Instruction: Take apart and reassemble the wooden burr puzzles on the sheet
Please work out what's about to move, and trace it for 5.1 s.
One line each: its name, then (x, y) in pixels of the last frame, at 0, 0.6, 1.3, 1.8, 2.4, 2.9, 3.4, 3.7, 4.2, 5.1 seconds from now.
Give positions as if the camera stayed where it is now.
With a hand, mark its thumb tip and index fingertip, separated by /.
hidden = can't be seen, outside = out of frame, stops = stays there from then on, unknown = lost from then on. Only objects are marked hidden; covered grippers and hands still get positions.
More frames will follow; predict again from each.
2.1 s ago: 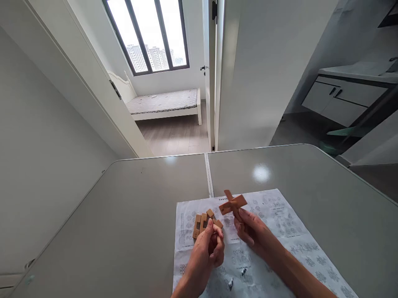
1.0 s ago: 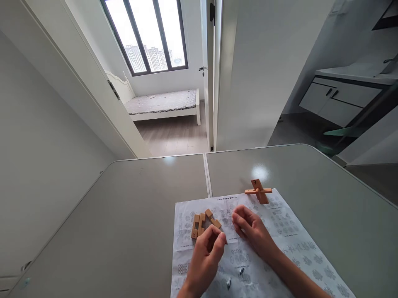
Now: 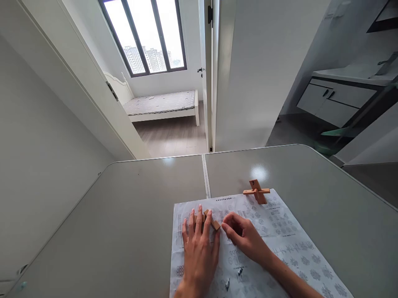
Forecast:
light notched wooden puzzle piece: (212, 220) (214, 222) (220, 217) (225, 220) (225, 217) (226, 220) (227, 220) (229, 216) (235, 220) (233, 213)
light notched wooden puzzle piece: hidden hidden hidden hidden (218, 231) (216, 234) (214, 235) (212, 232) (210, 225) (221, 227)
left hand: (211, 230)/(211, 212) (213, 233)/(215, 213) (218, 238)/(222, 215) (218, 239)/(221, 215) (214, 240)/(215, 215) (216, 235)/(213, 219) (213, 235)/(211, 225) (214, 231)/(211, 226) (203, 220)/(221, 228) (219, 237)/(220, 216)
right hand: (222, 224)/(225, 232) (221, 225)/(225, 233) (221, 225)/(224, 233) (224, 226)/(219, 216) (227, 222)/(220, 213) (228, 221)/(221, 212) (228, 231)/(222, 210) (225, 227)/(226, 207) (227, 225)/(231, 220) (239, 205)/(230, 217)

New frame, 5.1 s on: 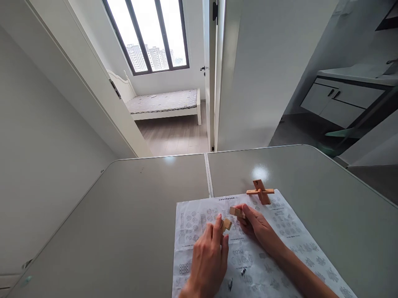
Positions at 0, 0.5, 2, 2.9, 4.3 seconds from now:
light notched wooden puzzle piece: (237, 213) (236, 209) (231, 228) (236, 211) (232, 231)
light notched wooden puzzle piece: (226, 226) (226, 238) (226, 238) (226, 238) hidden
light notched wooden puzzle piece: (214, 227) (215, 226) (220, 230) (220, 229) (230, 242)
left hand: (222, 236)/(223, 215) (218, 233)/(215, 215) (212, 222)/(220, 239) (211, 220)/(219, 229) (230, 232)/(238, 234)
right hand: (243, 205)/(233, 216) (242, 205)/(233, 212) (228, 236)/(225, 229) (238, 212)/(231, 208) (229, 229)/(238, 235)

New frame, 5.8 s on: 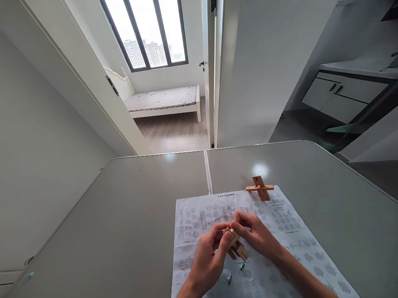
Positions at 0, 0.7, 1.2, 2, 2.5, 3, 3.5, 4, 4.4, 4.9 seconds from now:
light notched wooden puzzle piece: (233, 233) (228, 234) (212, 218) (207, 219) (215, 222) (215, 222) (221, 224) stops
light notched wooden puzzle piece: hidden hidden (227, 233) (225, 222) (229, 222) (230, 216) (237, 225) (233, 221) (231, 224) (231, 223)
light notched wooden puzzle piece: (239, 248) (237, 249) (215, 232) (214, 225) (222, 230) (223, 231) (227, 236) stops
left hand: (232, 232)/(238, 232) (235, 235)/(237, 235) (206, 214)/(211, 218) (224, 228)/(212, 209) (230, 235)/(218, 211) (228, 236)/(216, 212) (229, 242)/(222, 216) (225, 238)/(219, 215) stops
right hand: (230, 223)/(243, 232) (228, 226)/(244, 235) (230, 216)/(236, 221) (226, 226)/(230, 227) (233, 228)/(222, 222) (233, 217)/(225, 223) (233, 227)/(219, 221) (228, 222)/(229, 236) (226, 226)/(236, 239) (226, 227)/(234, 237)

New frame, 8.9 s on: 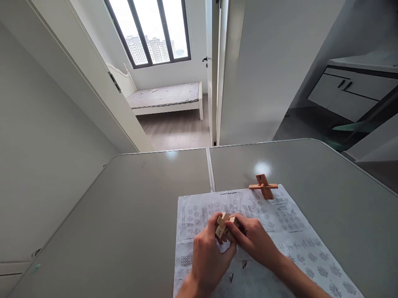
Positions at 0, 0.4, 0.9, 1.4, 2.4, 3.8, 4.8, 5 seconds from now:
light notched wooden puzzle piece: (222, 224) (222, 224) (222, 224) (220, 224) (220, 226) (228, 219) (255, 193) (254, 192)
light notched wooden puzzle piece: (233, 221) (233, 220) (233, 220) (232, 220) (229, 224) (232, 219) (257, 191) (255, 190)
light notched wooden puzzle piece: (229, 234) (230, 234) (230, 234) (229, 233) (229, 234) (233, 226) (258, 196) (257, 195)
left hand: (225, 239)/(224, 217) (227, 238)/(223, 216) (226, 239)/(223, 216) (227, 237)/(222, 215) (228, 240)/(224, 215) (232, 238)/(225, 209) (229, 235)/(233, 230) (231, 232)/(233, 231)
right hand: (227, 222)/(232, 236) (228, 220)/(234, 237) (229, 219)/(234, 235) (229, 220)/(236, 238) (232, 219)/(218, 215) (238, 210)/(246, 233) (252, 195)/(250, 198) (240, 201)/(240, 209)

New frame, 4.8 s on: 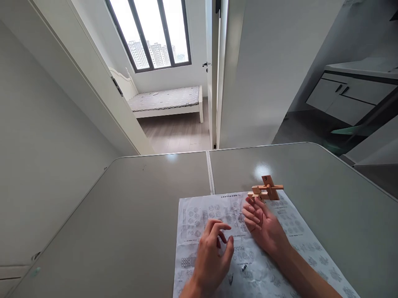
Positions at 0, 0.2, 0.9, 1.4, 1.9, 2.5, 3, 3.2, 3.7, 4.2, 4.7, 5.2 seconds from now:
left hand: (229, 238)/(233, 233) (231, 235)/(233, 234) (199, 193)/(197, 203) stops
right hand: (252, 198)/(250, 201) (240, 204)/(240, 212) (234, 206)/(235, 214) (235, 202)/(236, 213) (234, 201)/(234, 211) stops

